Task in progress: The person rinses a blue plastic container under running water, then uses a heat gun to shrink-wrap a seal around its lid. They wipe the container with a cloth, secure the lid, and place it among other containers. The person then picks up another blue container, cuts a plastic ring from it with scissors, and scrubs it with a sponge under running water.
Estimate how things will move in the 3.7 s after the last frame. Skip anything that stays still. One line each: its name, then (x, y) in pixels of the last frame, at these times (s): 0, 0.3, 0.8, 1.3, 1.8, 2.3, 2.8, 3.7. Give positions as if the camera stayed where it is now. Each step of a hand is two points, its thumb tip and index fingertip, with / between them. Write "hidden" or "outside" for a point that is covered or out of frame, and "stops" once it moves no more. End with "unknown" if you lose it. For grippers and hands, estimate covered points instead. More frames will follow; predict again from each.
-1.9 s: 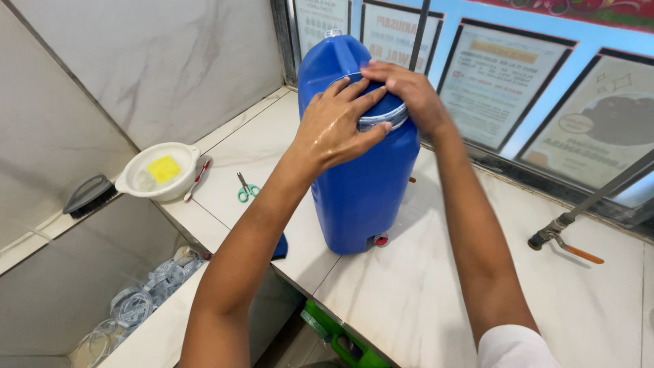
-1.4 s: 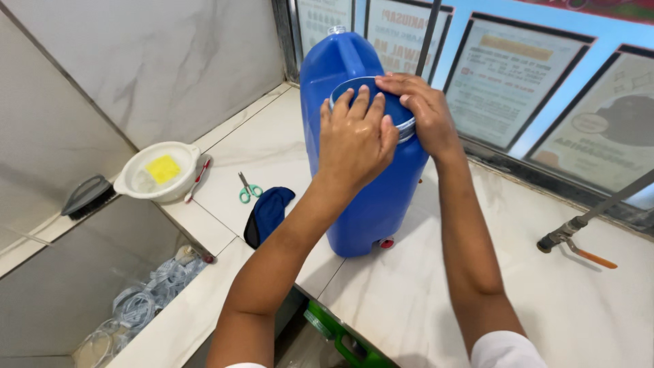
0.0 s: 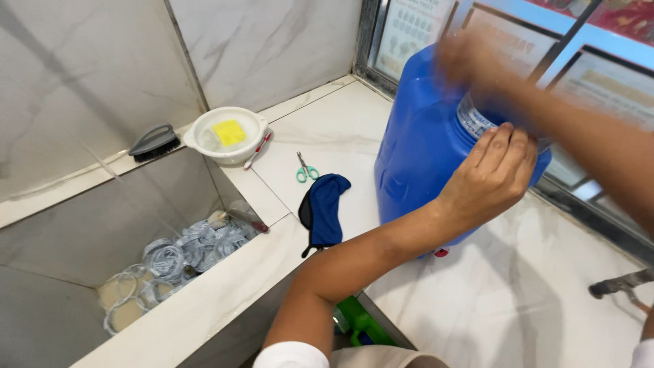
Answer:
left hand: (524, 156)/(528, 131) (528, 158)/(526, 133) (501, 75)/(473, 52) (468, 97)/(456, 80) (461, 89)/(461, 77) (478, 129)/(446, 102) (449, 132)/(471, 122) (494, 159)/(507, 114)
right hand: (446, 29)/(470, 43) (452, 13)/(480, 31) (525, 56)/(514, 65) (510, 95)/(491, 84) (523, 88)/(506, 77) (501, 104)/(470, 89) (453, 160)/(486, 132) (529, 116)/(528, 105)

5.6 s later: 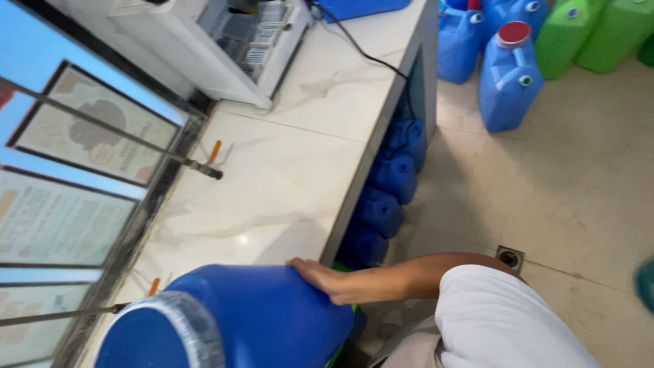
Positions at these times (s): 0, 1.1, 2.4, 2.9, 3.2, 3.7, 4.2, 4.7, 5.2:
blue plastic container with sealed lid: (235, 322) (460, 292) (562, 101) stops
left hand: (186, 335)/(183, 346) (440, 261)/(438, 269) (505, 122)/(501, 118) (364, 267)/(355, 261) outside outside outside outside outside
right hand: (293, 263)/(290, 281) (574, 249)/(565, 251) outside (436, 167)/(424, 171) (326, 284)/(323, 287) outside outside outside outside

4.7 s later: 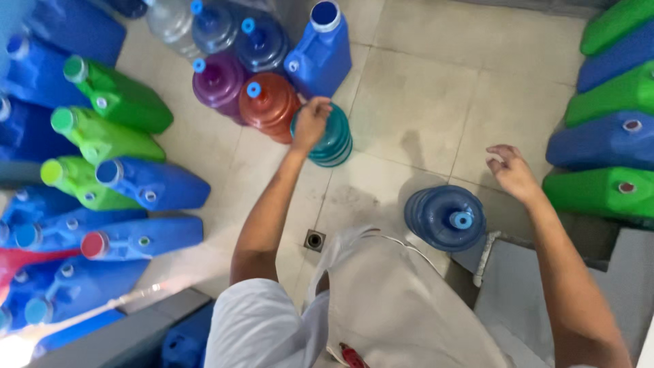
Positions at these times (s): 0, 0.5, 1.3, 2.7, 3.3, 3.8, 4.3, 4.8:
blue plastic container with dark blue lid: (320, 55) (311, 37) (332, 64) outside outside outside outside outside
white plastic seal ring: (325, 15) (325, 15) (349, 34) outside outside outside outside outside
left hand: (327, 105)/(330, 97) (309, 52)/(303, 40) (336, 71)/(330, 67) outside outside outside outside outside
right hand: (490, 156)/(488, 145) (396, 100)/(394, 95) (408, 172)/(414, 167) outside outside outside outside outside

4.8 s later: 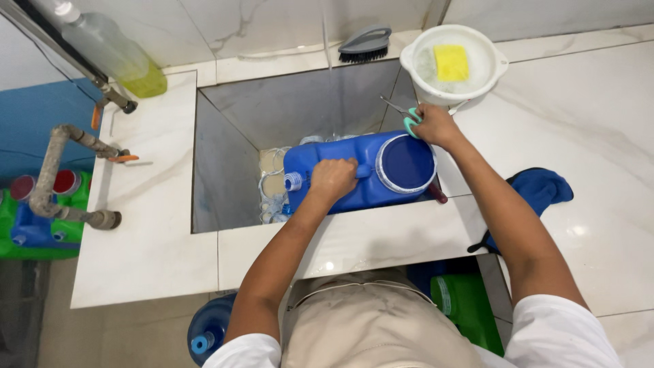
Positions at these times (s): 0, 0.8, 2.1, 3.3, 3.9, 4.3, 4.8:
blue plastic container with dark blue lid: (356, 172) (296, 146) (303, 137) (293, 148) (296, 146) (291, 149) (290, 149)
scissors with mint green handles: (406, 116) (335, 52) (352, 131) (462, 126) (364, 156) (351, 167) (356, 162)
white plastic seal ring: (406, 164) (359, 111) hidden hidden hidden hidden hidden
left hand: (353, 174)/(348, 169) (285, 130)/(287, 137) (302, 110)/(305, 116) (285, 120)/(289, 125) (295, 117)/(297, 119) (288, 119)/(292, 122) (288, 119)/(291, 121)
right hand: (408, 126)/(417, 118) (341, 65)/(346, 55) (349, 137)/(349, 150) (457, 137)/(476, 127) (356, 168)/(360, 180) (347, 175)/(350, 184) (347, 175)/(348, 187)

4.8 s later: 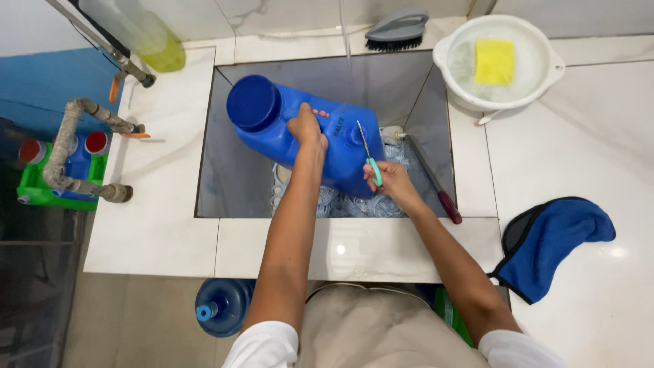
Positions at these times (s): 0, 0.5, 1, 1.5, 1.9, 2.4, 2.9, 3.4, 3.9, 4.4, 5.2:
blue plastic container with dark blue lid: (307, 136) (304, 137) (309, 138) (313, 133) (311, 135) (313, 130) (316, 149) (327, 146) (315, 135) (306, 145) (307, 142)
scissors with mint green handles: (371, 162) (382, 154) (518, 155) (520, 158) stops
yellow sponge: (495, 61) (495, 61) (495, 61) (482, 52) (361, 101) (380, 121) (266, 68) (329, 52) (322, 99) (314, 106) (335, 136)
left hand: (308, 104)/(311, 107) (303, 104)/(307, 107) (310, 92)/(312, 97) (319, 90)/(317, 92) (318, 88)/(321, 92) (324, 89)/(324, 91) (306, 139)/(303, 136) (330, 132)/(312, 131) (297, 121)/(287, 128) (271, 131)/(263, 136) (272, 122)/(272, 135)
right hand: (362, 171)/(362, 184) (385, 163)/(381, 165) (527, 164)/(535, 170) (468, 62)/(486, 33) (363, 102)/(368, 89) (397, 101)/(395, 105) (292, 101)/(281, 88) (321, 85)/(332, 80) (322, 117)/(333, 98) (322, 135)/(325, 116) (331, 140)/(340, 131)

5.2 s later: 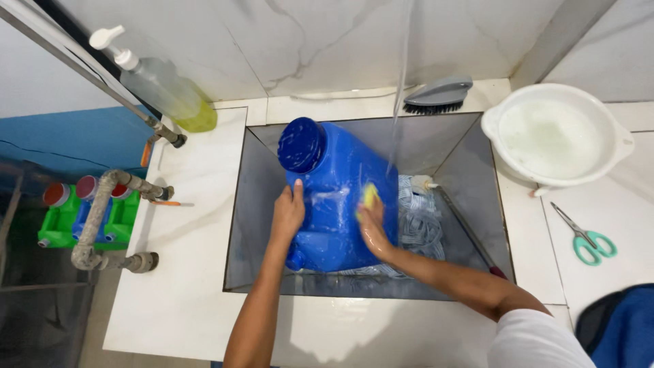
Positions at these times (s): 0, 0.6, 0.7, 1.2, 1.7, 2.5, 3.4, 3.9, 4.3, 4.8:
blue plastic container with dark blue lid: (337, 199) (352, 212) (348, 205) (340, 212) (350, 204) (372, 199) (384, 197) (362, 193) (357, 194) (391, 188)
yellow sponge: (369, 196) (368, 161) (367, 155) (357, 167) (346, 180) (550, 134) stops
left hand: (303, 181)/(300, 191) (316, 170)/(300, 153) (325, 172)/(300, 151) (315, 191)/(307, 159) (343, 167)/(332, 143) (390, 147)/(381, 129) (362, 128)/(349, 125) (338, 173)/(321, 168) (332, 177)/(319, 173) (397, 132)/(390, 127)
right hand: (361, 195)/(370, 184) (378, 173)/(367, 182) (359, 155)/(360, 147) (383, 148)/(375, 154) (353, 189)/(343, 176) (385, 107)/(379, 116) (386, 105)/(382, 114) (389, 99)/(386, 111) (394, 103)/(392, 116) (387, 93)/(379, 98)

